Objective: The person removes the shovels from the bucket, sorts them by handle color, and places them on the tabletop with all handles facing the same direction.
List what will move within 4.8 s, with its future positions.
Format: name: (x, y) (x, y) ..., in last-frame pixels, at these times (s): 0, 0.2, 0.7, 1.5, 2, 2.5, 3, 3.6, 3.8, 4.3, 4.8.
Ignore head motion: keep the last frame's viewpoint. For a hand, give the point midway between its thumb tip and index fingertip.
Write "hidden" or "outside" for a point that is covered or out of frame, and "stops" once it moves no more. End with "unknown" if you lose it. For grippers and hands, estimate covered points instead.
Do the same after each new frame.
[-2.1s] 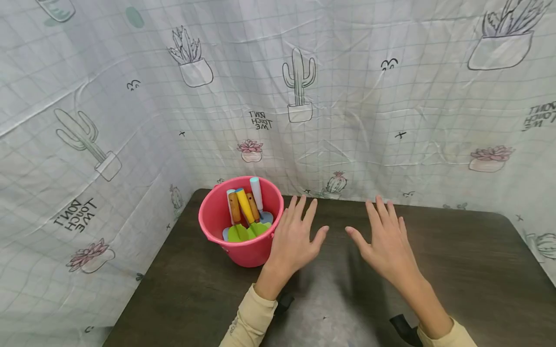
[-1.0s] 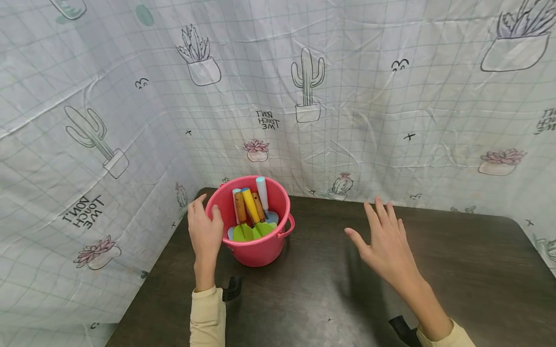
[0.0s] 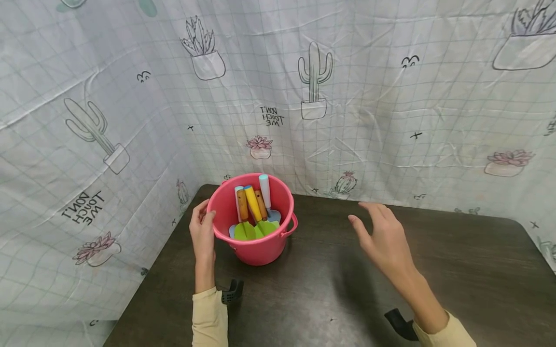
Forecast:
right hand: (363, 212) (360, 209) (342, 201) (299, 187) (279, 188) (271, 184) (270, 176) (269, 175) (268, 176) (269, 179) (270, 181)

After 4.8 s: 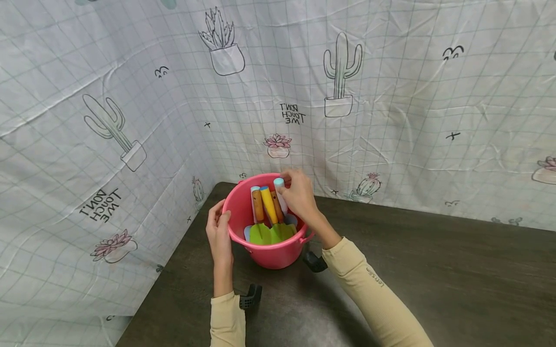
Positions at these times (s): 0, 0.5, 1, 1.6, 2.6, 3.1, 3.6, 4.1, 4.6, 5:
light blue pointed trowel with pale handle: (283, 203) (283, 205) (281, 207) (283, 205) (289, 196) (290, 194) (293, 192) (293, 189) (299, 181) (314, 181)
right hand: (288, 182) (286, 186) (284, 191) (285, 190) (293, 176) (297, 174) (306, 167) (315, 164) (334, 165) (353, 165)

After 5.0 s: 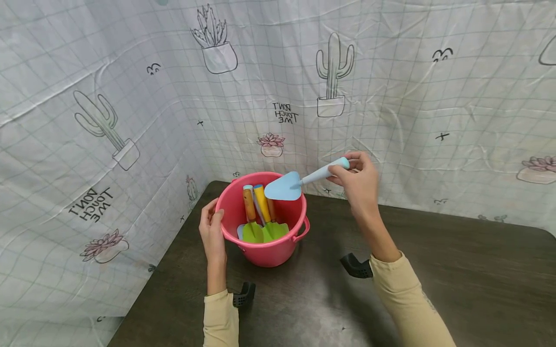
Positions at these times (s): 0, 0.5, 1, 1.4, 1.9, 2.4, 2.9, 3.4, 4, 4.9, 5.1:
light blue pointed trowel with pale handle: (306, 180) (330, 176) (346, 182) (354, 187) (364, 196) (371, 202) (369, 205) (371, 207) (364, 212) (358, 217) (357, 217)
right hand: (344, 164) (373, 172) (386, 179) (392, 187) (401, 197) (409, 208) (395, 210) (385, 215) (377, 220) (368, 223) (369, 224)

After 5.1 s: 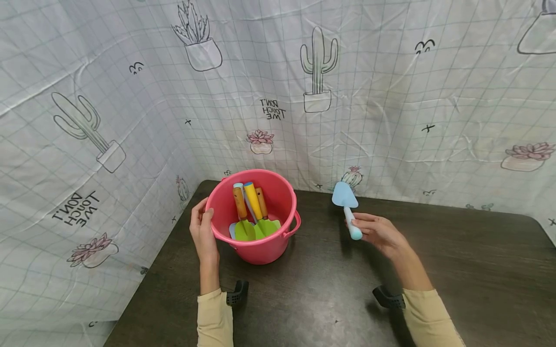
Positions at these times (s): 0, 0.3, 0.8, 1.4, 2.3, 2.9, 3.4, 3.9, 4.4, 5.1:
right hand: (359, 217) (357, 217) (354, 220) (350, 223) (348, 224) (351, 223) (355, 217) (352, 207) (349, 202) (343, 198)

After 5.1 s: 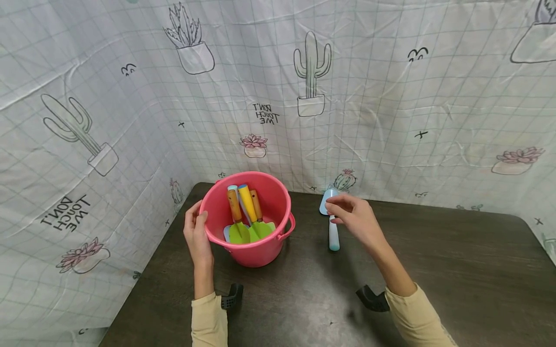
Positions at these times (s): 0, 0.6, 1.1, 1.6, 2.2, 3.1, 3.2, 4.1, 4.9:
right hand: (335, 203) (326, 200) (317, 197) (310, 192) (295, 192) (267, 197) (265, 196) (252, 194) (249, 192)

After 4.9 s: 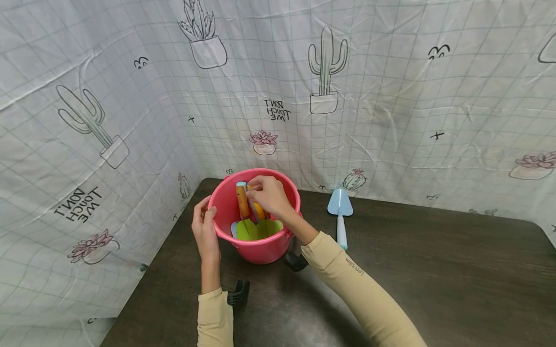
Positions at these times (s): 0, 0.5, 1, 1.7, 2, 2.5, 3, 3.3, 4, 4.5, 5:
light blue broad shovel with pale handle: (252, 206) (252, 206) (252, 206) (251, 206) (250, 206) (239, 208) (241, 211) (241, 214) (241, 208) (246, 205) (250, 204)
right hand: (258, 189) (258, 185) (257, 183) (256, 185) (252, 187) (250, 187) (248, 190) (246, 195) (249, 187) (259, 178) (274, 179)

